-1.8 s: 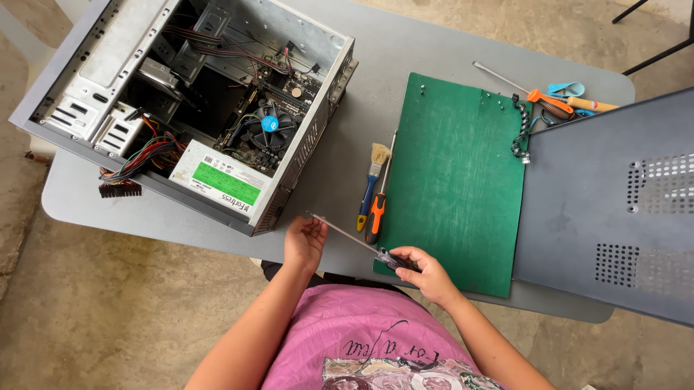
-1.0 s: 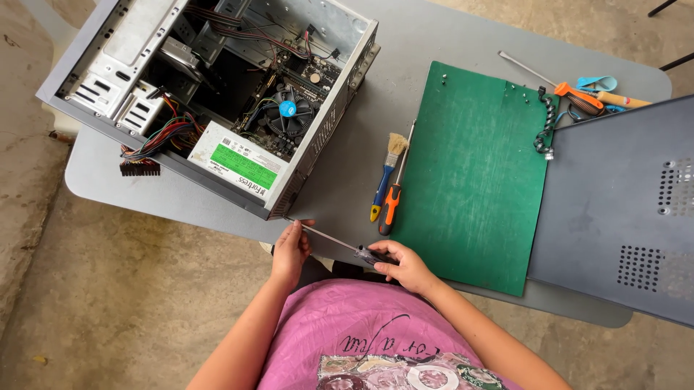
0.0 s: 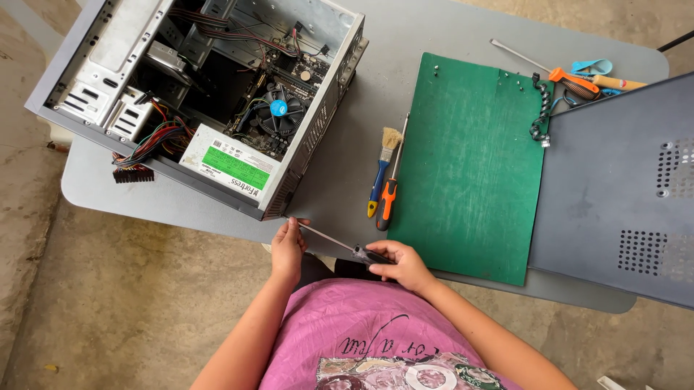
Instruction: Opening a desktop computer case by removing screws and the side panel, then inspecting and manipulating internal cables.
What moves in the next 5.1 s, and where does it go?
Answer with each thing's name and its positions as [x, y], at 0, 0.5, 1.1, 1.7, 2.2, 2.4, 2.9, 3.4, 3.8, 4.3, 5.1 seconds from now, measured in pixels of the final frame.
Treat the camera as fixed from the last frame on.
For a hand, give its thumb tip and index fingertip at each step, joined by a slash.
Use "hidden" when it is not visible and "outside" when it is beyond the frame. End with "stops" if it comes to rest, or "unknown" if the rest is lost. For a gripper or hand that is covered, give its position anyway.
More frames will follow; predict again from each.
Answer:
black-handled screwdriver: [347, 247] [347, 246] [345, 244] [346, 248] [346, 245] [347, 245] [348, 245] [348, 243] [346, 243] [348, 246] [366, 249]
left hand: [292, 219]/[308, 222] [313, 219]/[324, 243] [315, 225]/[323, 242] [318, 228]/[321, 243] [318, 228]/[322, 243] [318, 224]/[322, 241] [318, 225]/[323, 240] [318, 218]/[324, 231] [320, 222]/[322, 238] [318, 224]/[321, 235] [303, 217]/[301, 224]
right hand: [370, 271]/[368, 247] [372, 264]/[369, 247] [388, 254]/[391, 238] [385, 254]/[384, 252] [388, 257]/[389, 252] [383, 272]/[391, 256] [383, 265]/[391, 246] [395, 247]/[388, 243] [386, 256]/[385, 242] [392, 248]/[381, 246] [398, 271]/[392, 261]

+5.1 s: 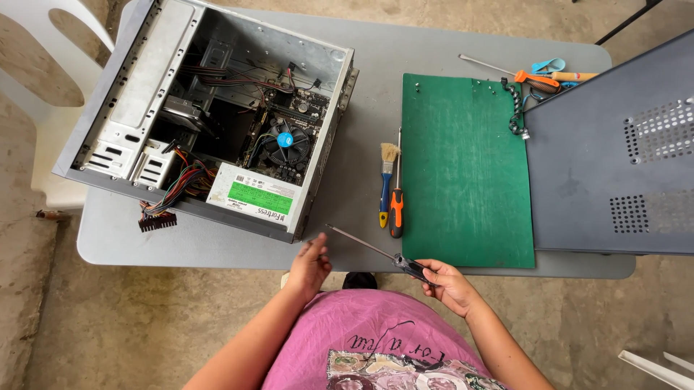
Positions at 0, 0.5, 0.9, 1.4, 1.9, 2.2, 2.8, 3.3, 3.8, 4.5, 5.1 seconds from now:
black-handled screwdriver: [387, 256] [388, 255] [385, 239] [379, 224] [383, 223] [386, 221] [388, 222] [388, 221] [386, 212] [388, 222] [382, 230]
left hand: [324, 235]/[323, 243] [314, 239]/[322, 238] [354, 233]/[360, 225] [338, 201]/[357, 206] [336, 199]/[356, 205] [337, 195]/[362, 207] [357, 204]/[366, 224] [359, 202]/[366, 225] [360, 201]/[367, 216] [364, 205]/[369, 226] [370, 220]/[369, 231]
right hand: [422, 271]/[414, 263] [424, 268]/[416, 260] [423, 255]/[414, 246] [415, 241]/[407, 231] [417, 249]/[423, 228] [431, 227]/[423, 229] [429, 245]/[432, 230] [434, 246]/[436, 227] [445, 216]/[420, 234] [439, 229]/[426, 219] [405, 262]/[398, 248]

